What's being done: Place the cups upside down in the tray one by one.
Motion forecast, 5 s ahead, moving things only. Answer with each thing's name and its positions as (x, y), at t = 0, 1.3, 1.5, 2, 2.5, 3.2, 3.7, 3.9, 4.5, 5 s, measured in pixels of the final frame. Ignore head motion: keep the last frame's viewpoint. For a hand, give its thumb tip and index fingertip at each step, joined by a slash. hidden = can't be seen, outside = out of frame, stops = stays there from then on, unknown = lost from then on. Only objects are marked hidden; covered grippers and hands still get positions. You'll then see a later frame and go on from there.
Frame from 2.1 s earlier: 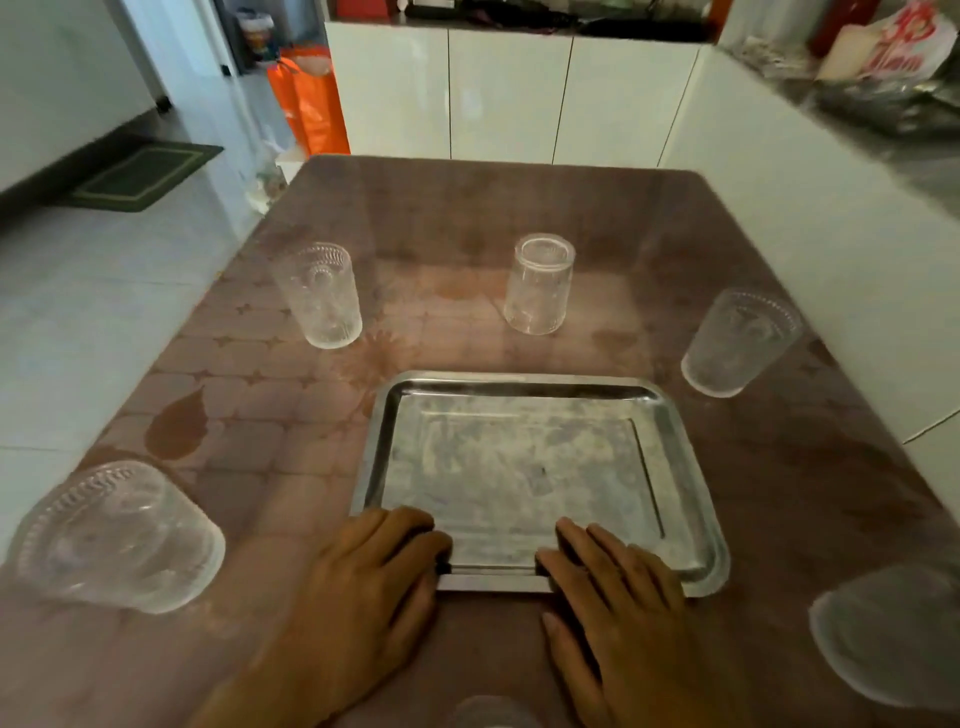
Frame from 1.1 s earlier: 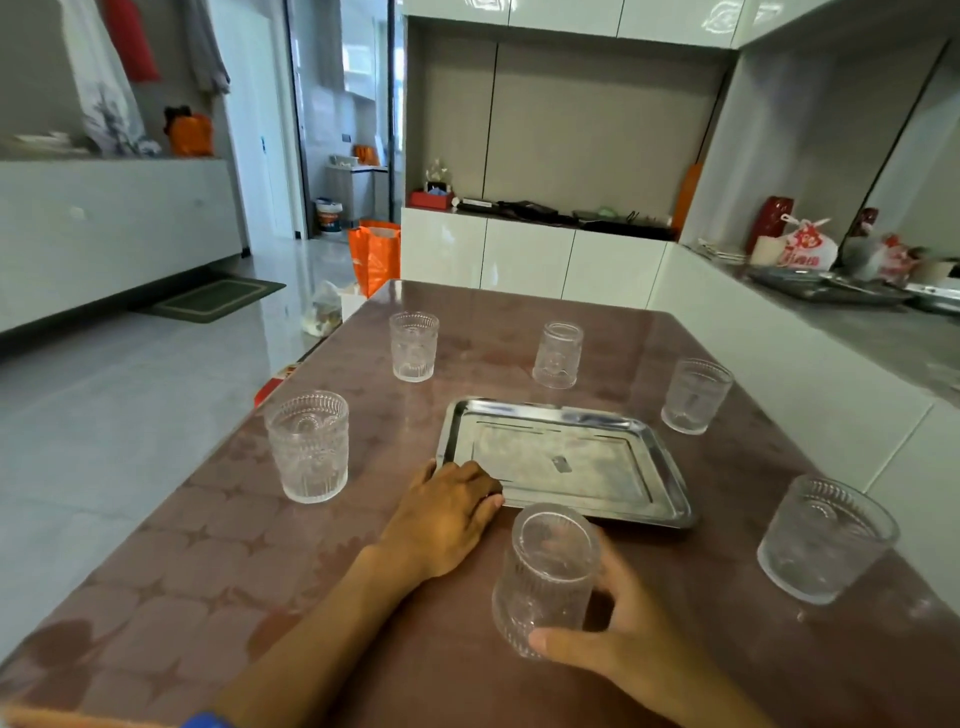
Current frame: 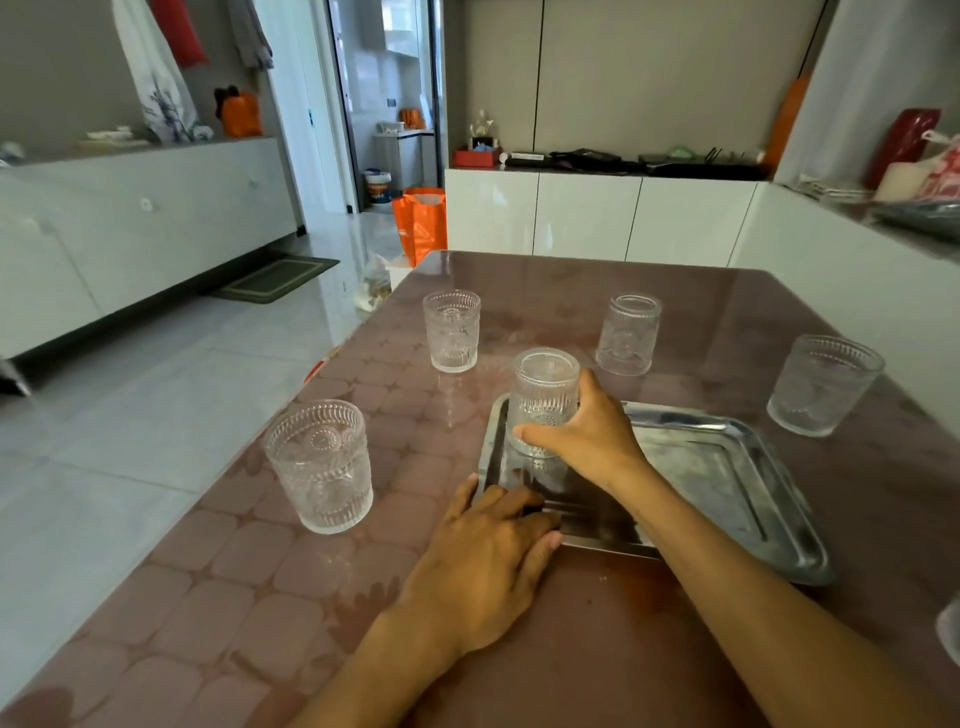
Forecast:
clear ribbed glass cup: (322, 467) (642, 463) (670, 384) (618, 409) (626, 404) stops
clear ribbed glass cup: (950, 627) (950, 627) (950, 627) (950, 627) (950, 627) outside (783, 430) (723, 419) (700, 419) (709, 419)
left hand: (558, 529)/(566, 518) (597, 476)/(575, 424) (502, 455)/(493, 462) (492, 459)/(488, 468) (495, 441)/(495, 462) (518, 451)/(509, 459) (498, 448)/(500, 451) (482, 459)/(492, 442) (486, 458)/(496, 447) (493, 458)/(505, 441)
right hand: (514, 431)/(553, 382) (664, 433)/(629, 425) (639, 389)/(706, 347) (589, 439)/(629, 384) (665, 495)/(729, 414) outside (755, 418)/(828, 355) (703, 416)/(732, 353) (684, 430)/(692, 365) (820, 414)/(899, 395)

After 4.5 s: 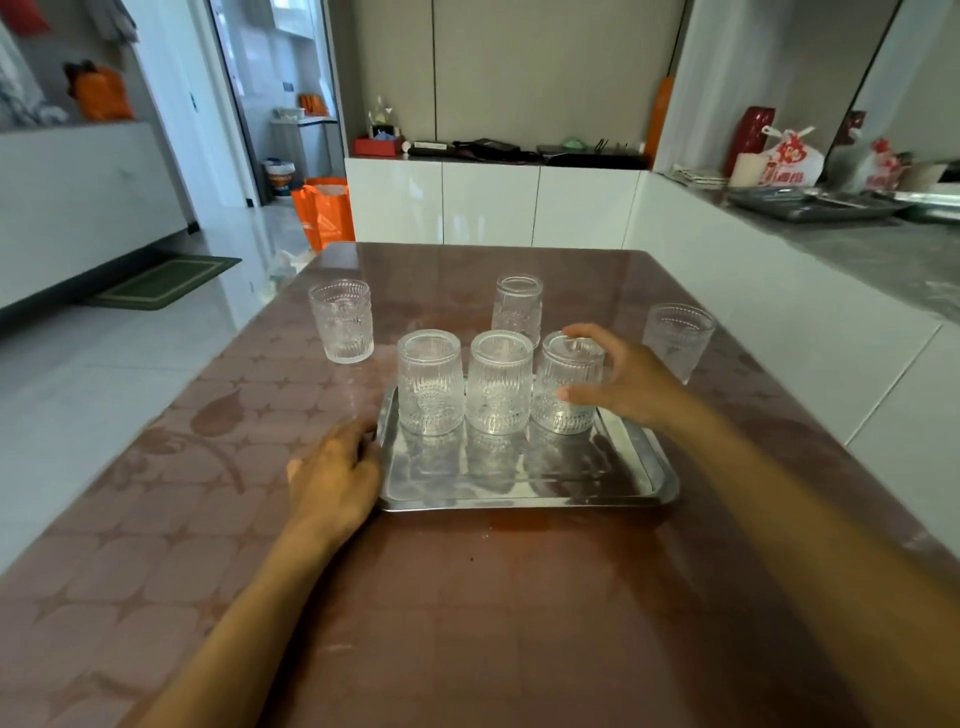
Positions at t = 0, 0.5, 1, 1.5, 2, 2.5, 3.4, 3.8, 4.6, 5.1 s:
clear ribbed glass cup: (677, 341) (677, 341) (680, 332) (514, 383) (425, 435) stops
clear ribbed glass cup: (343, 321) (343, 321) (343, 321) (343, 321) (343, 321) (343, 321) (522, 381) (509, 430) stops
left hand: (374, 440)/(386, 429) (378, 438)/(394, 422) (377, 439)/(398, 421) (368, 436)/(395, 419) (366, 443)/(397, 422) (335, 351)/(335, 290) (428, 384)/(460, 374) (397, 414)/(409, 397) (350, 394)/(351, 377) (352, 401)/(359, 404)
right hand: (554, 393)/(560, 335) (669, 369)/(730, 348) (655, 353)/(683, 335) (499, 377)/(530, 325) (387, 451)/(410, 377) (469, 445)/(487, 410) (540, 289)/(490, 322) (465, 432)/(515, 366) (553, 315)/(572, 301) (505, 299)/(520, 276)

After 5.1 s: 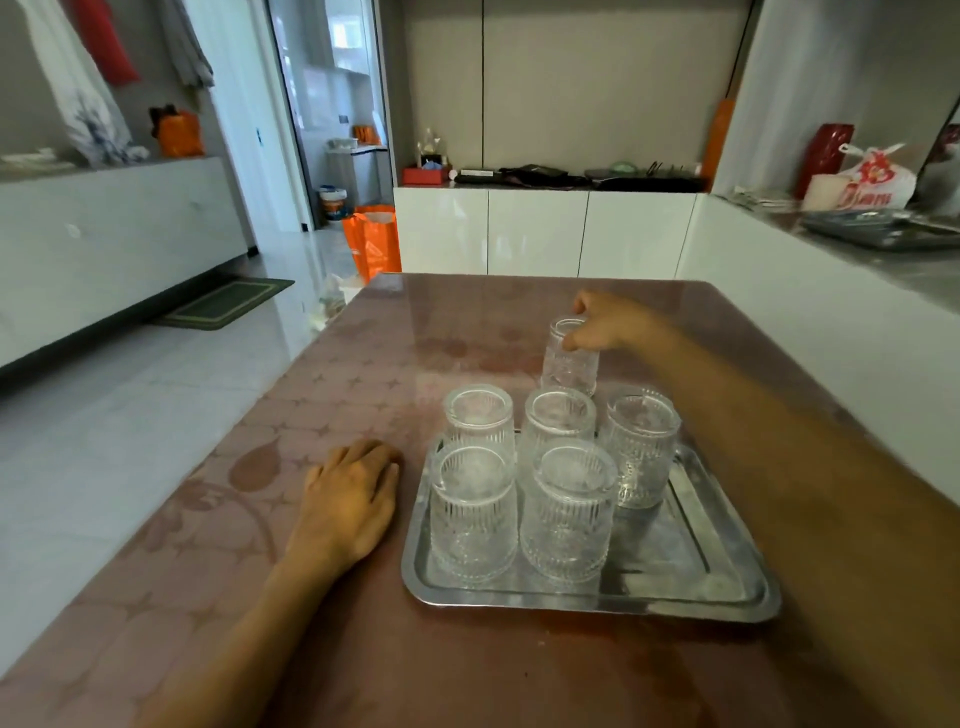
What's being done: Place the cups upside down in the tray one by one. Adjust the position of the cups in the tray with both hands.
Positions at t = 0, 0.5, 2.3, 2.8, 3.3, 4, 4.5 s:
clear ribbed glass cup: (636, 447) (636, 447) (643, 427) (645, 430) stops
clear ribbed glass cup: (570, 356) (591, 317) (662, 519) (666, 529) (666, 529) (667, 526) (674, 533)
right hand: (559, 346)/(575, 320) (577, 300)/(605, 271) (677, 576)/(651, 427) (581, 472)/(559, 396) (596, 399)/(580, 376) (727, 429)/(683, 423) (664, 590)/(696, 418)

